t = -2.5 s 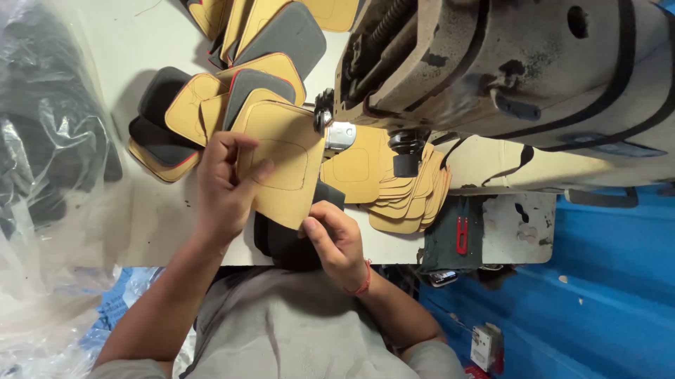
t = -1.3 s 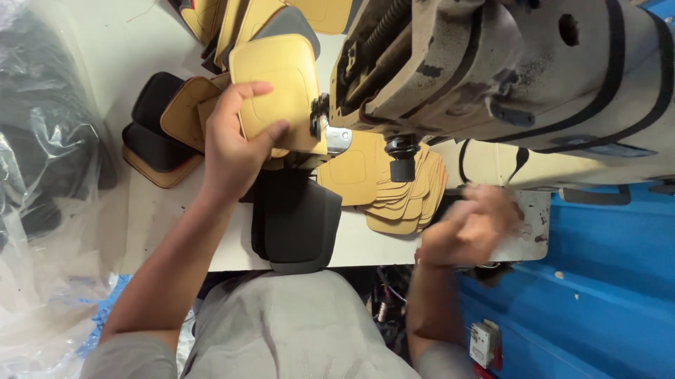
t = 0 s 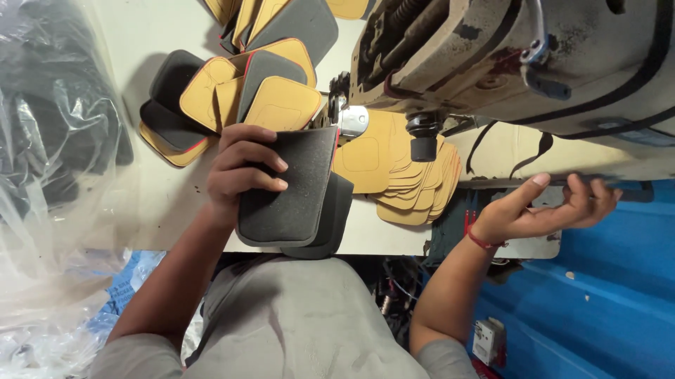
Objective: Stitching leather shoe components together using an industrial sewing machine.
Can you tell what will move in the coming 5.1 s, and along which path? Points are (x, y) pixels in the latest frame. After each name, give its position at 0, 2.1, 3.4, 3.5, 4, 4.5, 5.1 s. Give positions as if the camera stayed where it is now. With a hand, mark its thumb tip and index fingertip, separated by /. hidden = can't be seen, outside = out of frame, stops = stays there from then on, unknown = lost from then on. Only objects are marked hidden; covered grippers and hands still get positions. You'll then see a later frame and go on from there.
stitched yellow and black shoe tongue: (287, 187) (315, 63) stops
yellow shoe tongue panel: (364, 158) (364, 158) (362, 179) (379, 190) (361, 188) (418, 188) (308, 203)
black foam lining piece: (329, 219) (329, 219) (318, 213) (313, 213) (306, 210) (303, 207) hidden
left hand: (277, 188)/(281, 185) (301, 189)/(302, 182) (299, 201)/(294, 187) (297, 197)/(289, 189) (299, 198)/(297, 179) (298, 193)/(297, 173) (275, 181)/(298, 171)

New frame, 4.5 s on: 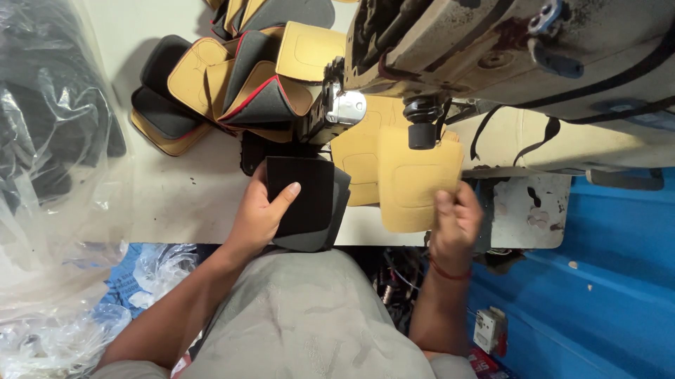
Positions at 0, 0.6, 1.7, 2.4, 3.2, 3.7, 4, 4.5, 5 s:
yellow shoe tongue panel: (419, 179) (307, 195) (305, 192) (289, 149) (290, 131) (290, 132) (291, 128) (288, 117) (285, 76)
left hand: (297, 185)/(295, 164) (273, 172)/(297, 162) (286, 177)/(298, 160) (276, 125)/(287, 118) (278, 105)/(290, 95) (278, 158)/(289, 133) (287, 164)/(294, 164) (279, 142)/(295, 135) (286, 101)/(297, 105)
right hand: (436, 194)/(431, 185) (336, 212)/(342, 199) (345, 199)/(346, 184) (331, 152)/(331, 166) (548, 175)/(583, 168) (331, 189)/(329, 173) (324, 189)/(319, 181) (328, 174)/(319, 186) (328, 134)/(312, 151)

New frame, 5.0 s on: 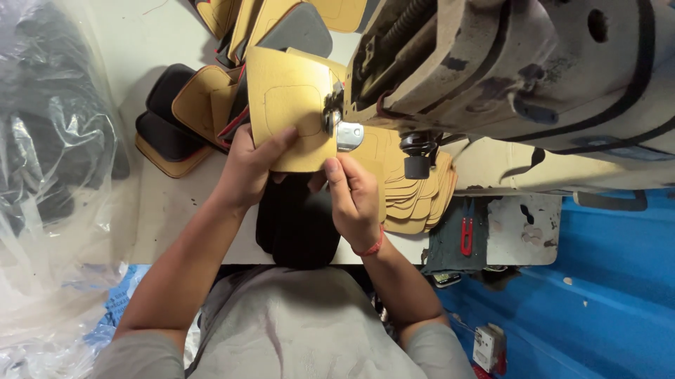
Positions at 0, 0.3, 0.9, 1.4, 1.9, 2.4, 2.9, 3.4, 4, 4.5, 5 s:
yellow shoe tongue panel: (291, 111) (288, 97) (278, 98) (267, 126) (271, 135) (276, 144) (276, 125) (278, 146) (295, 157) (297, 157) (297, 117)
left hand: (291, 131)/(300, 133) (289, 113)/(297, 117) (282, 129)/(292, 123) (290, 150)/(294, 149) (274, 150)/(291, 156) (282, 152)/(301, 160) (285, 132)/(300, 134) (330, 217)/(338, 212) (286, 151)/(273, 127) (295, 177)/(281, 147) (302, 142)/(285, 107)
right hand: (330, 162)/(315, 176) (321, 165)/(308, 171) (321, 211)/(315, 213) (317, 214)/(312, 214) (315, 217)/(312, 217) (307, 221)/(305, 217) (307, 223)/(306, 221) (316, 234)/(311, 217) (316, 208)/(311, 207) (331, 213)/(320, 218) (336, 179)/(324, 184)

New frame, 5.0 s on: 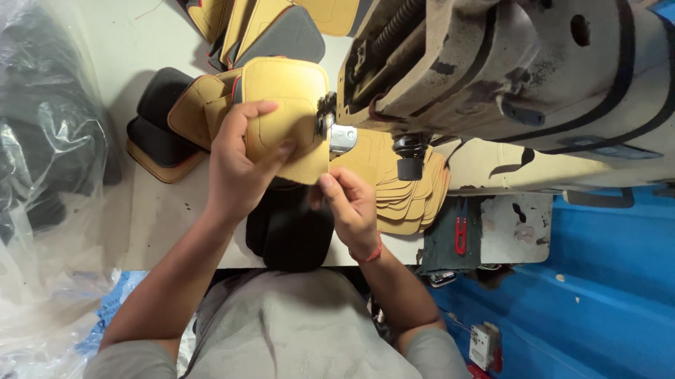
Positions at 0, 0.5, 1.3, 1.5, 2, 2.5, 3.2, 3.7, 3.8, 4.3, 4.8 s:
yellow shoe tongue panel: (285, 119) (277, 66) hidden hidden hidden hidden hidden hidden hidden hidden hidden
black foam lining piece: hidden hidden (279, 176) (276, 172) (275, 173) (282, 194) (277, 150) (278, 147) (277, 139) (274, 117) (274, 122)
left hand: (291, 144)/(272, 110) (285, 95)/(265, 59) (269, 194)/(272, 183) (266, 191)/(270, 179) (262, 190)/(267, 178) (275, 219)/(276, 210) (267, 152)/(279, 146) (278, 153)/(282, 141) (280, 145)/(285, 138) (274, 115)/(272, 103) (272, 125)/(280, 128)
right hand: (327, 180)/(315, 185) (565, 196)/(599, 189) (554, 193)/(578, 178) (552, 193)/(581, 180) (375, 216)/(385, 201) (321, 232)/(320, 211) (323, 189)/(326, 171) (334, 211)/(334, 200) (332, 211)/(332, 200) (327, 221)/(327, 212) (325, 221)/(324, 212)

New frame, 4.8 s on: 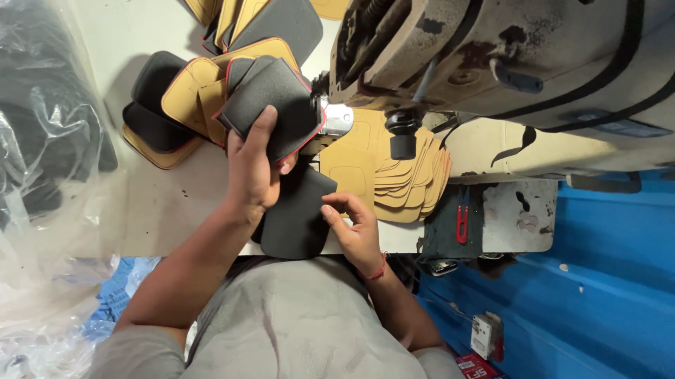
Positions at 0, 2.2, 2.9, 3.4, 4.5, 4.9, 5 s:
black foam lining piece: (273, 108) (275, 71) (265, 77) stops
yellow shoe tongue panel: (348, 179) (348, 179) (344, 187) (379, 199) (469, 269) (301, 214) (300, 217)
black foam lining piece: (297, 214) (297, 214) (302, 217) (296, 213) (311, 208) (308, 172) (303, 174)
left hand: (271, 111)/(279, 114) (276, 99)/(269, 72) (289, 215)/(281, 203) (286, 195)/(277, 181) (304, 192)/(308, 178) (262, 179)/(286, 170) (263, 183)/(286, 170)
right hand: (324, 211)/(324, 202) (622, 205)/(671, 199) (351, 217)/(354, 199) (396, 199)/(391, 184) (436, 249)/(428, 237) (324, 230)/(331, 203) (321, 232)/(334, 198)

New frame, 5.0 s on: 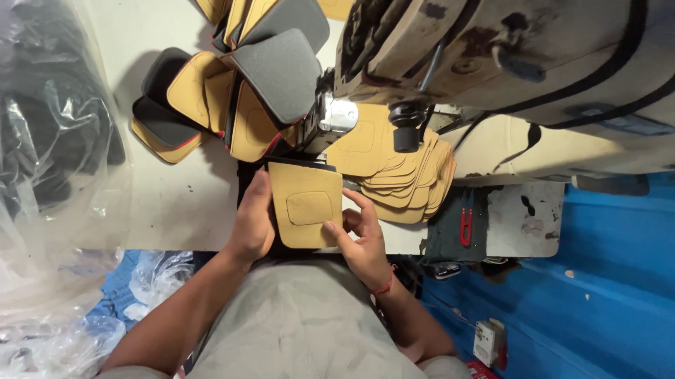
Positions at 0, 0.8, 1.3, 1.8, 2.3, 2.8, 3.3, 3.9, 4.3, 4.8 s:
yellow shoe tongue panel: (307, 206) (299, 205) (284, 167) (278, 153) (279, 148) (280, 150) (277, 144) (274, 139) stops
left hand: (270, 176)/(292, 164) (285, 191)/(290, 172) (273, 146)/(266, 126) (262, 135)/(265, 107) (280, 145)/(279, 122) (271, 143)/(281, 127) (270, 134)/(271, 111) (267, 129)/(268, 104) (270, 124)/(270, 96) (268, 154)/(288, 147)
right hand: (328, 226)/(340, 192) (331, 221)/(339, 197) (325, 179)/(323, 194) (322, 167)/(316, 179) (321, 164)/(317, 179) (321, 170)/(318, 182) (342, 169)/(336, 159) (533, 180)/(567, 173) (449, 189)/(460, 173) (312, 191)/(306, 194)

